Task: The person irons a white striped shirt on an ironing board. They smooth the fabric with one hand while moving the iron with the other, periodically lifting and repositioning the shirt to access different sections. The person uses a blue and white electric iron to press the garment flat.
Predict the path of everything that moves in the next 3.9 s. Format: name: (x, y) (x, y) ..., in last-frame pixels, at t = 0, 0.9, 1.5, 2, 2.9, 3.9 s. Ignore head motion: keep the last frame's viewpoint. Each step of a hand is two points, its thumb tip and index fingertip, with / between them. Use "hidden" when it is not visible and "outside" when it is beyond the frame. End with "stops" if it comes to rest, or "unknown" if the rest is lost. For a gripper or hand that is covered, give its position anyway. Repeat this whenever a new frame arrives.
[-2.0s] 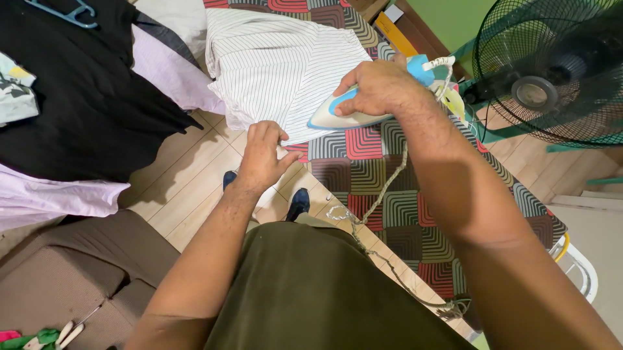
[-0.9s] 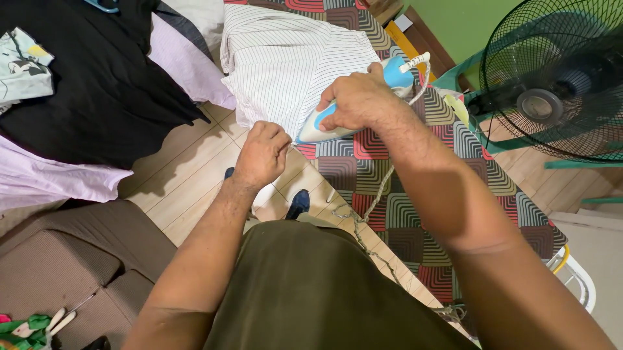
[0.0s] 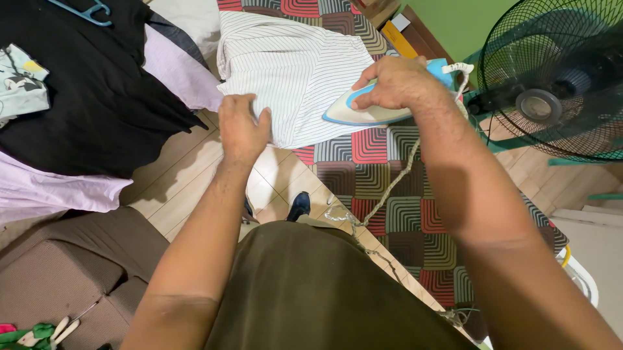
blue and white electric iron: (386, 99) (354, 107) (355, 106) (352, 103) (384, 94) (374, 104)
left hand: (266, 113)/(253, 99) (267, 100)/(259, 99) (295, 157)/(296, 153) (285, 139)/(286, 137) (285, 124)/(280, 127) (276, 99)/(269, 102)
right hand: (355, 111)/(358, 92) (321, 121)/(324, 102) (326, 126)/(326, 107) (326, 128)/(324, 107) (349, 105)/(352, 84) (340, 111)/(346, 92)

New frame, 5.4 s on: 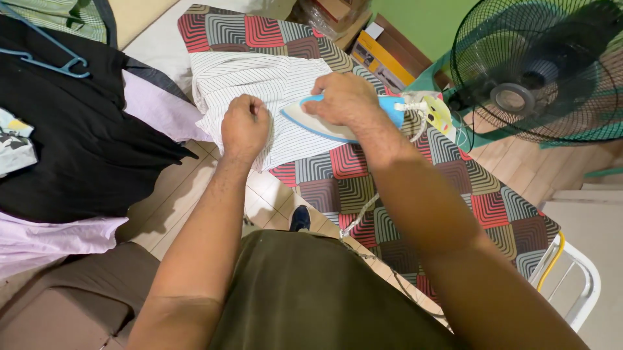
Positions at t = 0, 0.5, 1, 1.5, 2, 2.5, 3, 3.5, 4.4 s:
blue and white electric iron: (341, 117) (336, 136) (313, 152) (307, 132) (305, 118) (311, 102) (323, 93) (322, 90) (343, 104)
white striped shirt: (263, 105) (272, 103) (283, 100) (281, 101) (276, 101) (271, 100) (271, 107) (271, 108) (279, 109)
left hand: (262, 108)/(258, 106) (278, 76)/(275, 57) (302, 60)/(298, 51) (303, 62)/(302, 58) (306, 61)/(303, 59) (307, 57)/(304, 57) (292, 58)/(291, 62) (293, 58)/(293, 62) (308, 61)/(305, 53)
right hand: (307, 111)/(319, 97) (312, 98)/(324, 98) (301, 119)/(313, 113) (303, 92)/(314, 96) (304, 75)/(317, 81) (304, 65)/(317, 69) (308, 60)/(320, 59) (305, 57)/(315, 56) (330, 73)/(339, 73)

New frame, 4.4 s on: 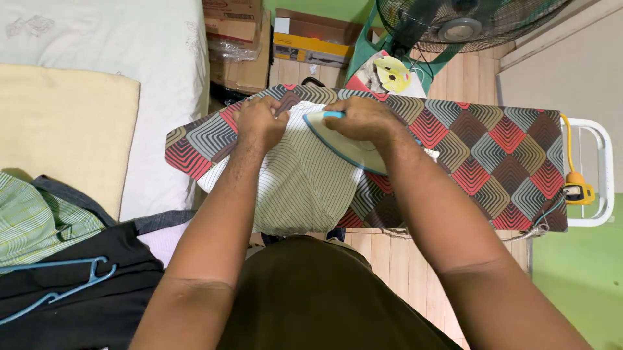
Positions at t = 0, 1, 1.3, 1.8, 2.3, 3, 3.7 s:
blue and white electric iron: (353, 138) (370, 133) (367, 132) (362, 130) (365, 129) (352, 123) (345, 116)
left hand: (287, 113)/(277, 107) (295, 95)/(297, 96) (307, 111)/(295, 116) (298, 110)/(295, 107) (295, 103)/(286, 100) (284, 115)/(276, 116) (284, 120)/(271, 122)
right hand: (326, 123)/(326, 111) (345, 118)/(345, 105) (342, 117)/(343, 103) (336, 113)/(339, 102) (338, 117)/(338, 104) (323, 106)/(322, 101) (315, 112)/(310, 99)

